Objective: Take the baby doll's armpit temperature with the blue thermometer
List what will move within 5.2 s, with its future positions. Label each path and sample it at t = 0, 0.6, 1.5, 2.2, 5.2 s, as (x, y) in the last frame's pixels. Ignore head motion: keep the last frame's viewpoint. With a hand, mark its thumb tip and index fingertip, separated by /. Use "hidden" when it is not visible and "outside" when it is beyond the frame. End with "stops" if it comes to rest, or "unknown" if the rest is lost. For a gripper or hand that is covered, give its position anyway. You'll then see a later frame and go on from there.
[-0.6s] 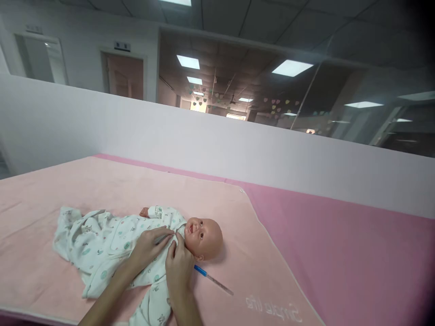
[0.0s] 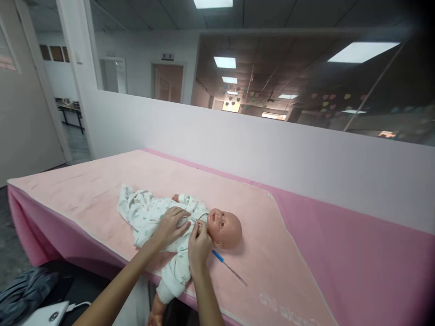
white patterned baby onesie: (160, 226) (159, 217) (163, 216) stops
left hand: (189, 221)/(191, 216) (177, 223)/(180, 224) (181, 225)/(185, 221) (168, 224)/(170, 219) unknown
right hand: (198, 222)/(196, 221) (195, 226)/(198, 217) (187, 226)/(185, 227) stops

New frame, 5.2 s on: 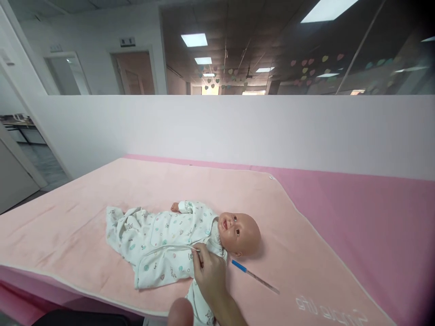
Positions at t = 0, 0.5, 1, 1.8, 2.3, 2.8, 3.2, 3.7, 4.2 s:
blue-tipped thermometer: (255, 276) (255, 276) (255, 276) (274, 274) hidden hidden hidden hidden hidden
white patterned baby onesie: (165, 243) (167, 244) (166, 243) (169, 252) (166, 254) (165, 248) stops
right hand: (198, 250)/(195, 251) (198, 250)/(195, 251) (210, 266)/(207, 251) (301, 289)/(296, 284) (215, 218)/(211, 222) (215, 220)/(209, 226) (201, 223)/(198, 222) (212, 236)/(207, 236) (208, 233)/(202, 228)

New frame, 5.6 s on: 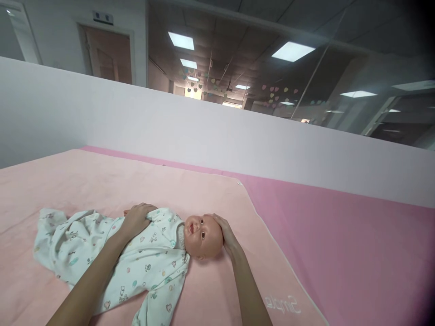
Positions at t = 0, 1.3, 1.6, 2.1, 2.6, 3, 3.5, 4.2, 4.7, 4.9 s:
blue-tipped thermometer: hidden hidden hidden hidden hidden hidden hidden (203, 186) (200, 190) (194, 194)
white patterned baby onesie: (118, 256) (124, 256) (124, 255) (124, 255) (124, 252) stops
left hand: (146, 219)/(159, 214) (143, 220)/(155, 216) (143, 220)/(155, 215) (143, 220)/(155, 215) (154, 213)/(160, 200) (173, 229)/(176, 230) (157, 207)/(161, 211) (166, 216)/(170, 215) (164, 214)/(170, 212) (169, 221)/(173, 220)
right hand: (212, 215)/(204, 219) (214, 214)/(207, 218) (213, 214)/(208, 218) (214, 214)/(207, 217) (213, 214)/(207, 219) (214, 213)/(209, 217) (172, 220)/(169, 223) (222, 180)/(221, 180) (217, 181)/(219, 188) (212, 182)/(215, 189)

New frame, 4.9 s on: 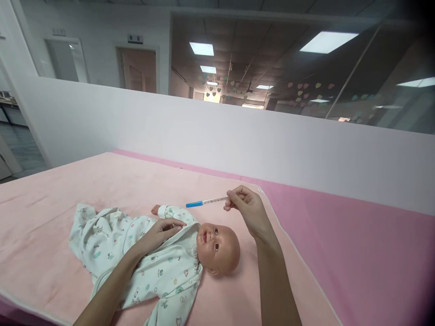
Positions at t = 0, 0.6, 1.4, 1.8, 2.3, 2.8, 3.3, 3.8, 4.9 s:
blue-tipped thermometer: (208, 201) (222, 301) stops
left hand: (182, 227)/(186, 226) (188, 239)/(191, 238) (185, 232)/(187, 232) (183, 239)/(187, 242) (181, 248)/(185, 242) (179, 240)/(179, 243) (169, 234)/(173, 235) (160, 260)/(168, 251) (161, 256)/(159, 255)
right hand: (228, 190)/(231, 198) (242, 298)/(243, 304) (183, 247)/(178, 244) (183, 244)/(180, 241) (184, 246)/(179, 241) (186, 247)/(182, 240) (183, 250)/(176, 245) (168, 258)/(161, 247) (170, 255)/(164, 252)

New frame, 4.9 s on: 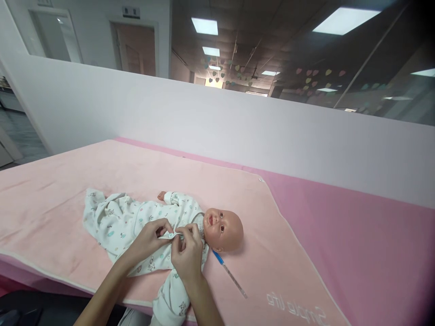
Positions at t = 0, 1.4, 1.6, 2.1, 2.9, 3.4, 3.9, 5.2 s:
blue-tipped thermometer: (230, 273) (230, 273) (230, 273) (230, 273) (230, 273) (230, 273) (230, 273) (253, 282)
left hand: (172, 236)/(170, 235) (173, 235)/(165, 236) (172, 237)/(165, 236) (170, 226)/(172, 223) (151, 247)/(160, 235) (153, 242)/(157, 241) (148, 243)/(153, 243) (158, 244)/(161, 227)
right hand: (180, 235)/(175, 233) (179, 232)/(175, 233) (179, 231)/(175, 232) (173, 237)/(172, 226) (161, 243)/(155, 238) (163, 236)/(159, 237) (164, 235)/(159, 237) (281, 271)/(285, 290)

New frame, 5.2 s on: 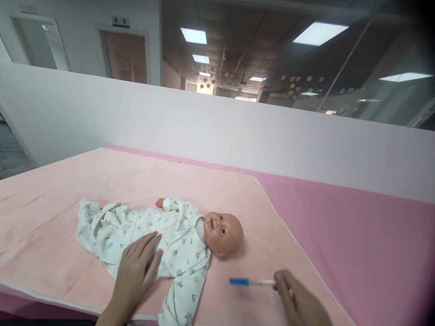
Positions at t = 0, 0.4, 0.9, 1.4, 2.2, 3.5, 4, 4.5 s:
blue-tipped thermometer: (256, 283) (235, 222) (214, 221) (237, 274) (230, 271) (234, 272) stops
left hand: (158, 253)/(161, 236) (157, 255)/(162, 238) (156, 255)/(162, 239) (169, 249)/(174, 233) (184, 232)/(193, 233) (184, 240)/(186, 242) (183, 239)/(185, 241) (184, 243)/(187, 244)
right hand: (281, 269)/(286, 287) (276, 206)/(291, 239) (228, 203)/(248, 225) (253, 254)/(268, 286) (244, 257)/(242, 259) (193, 237)/(189, 239) (194, 239)/(191, 229) (194, 238)/(191, 231)

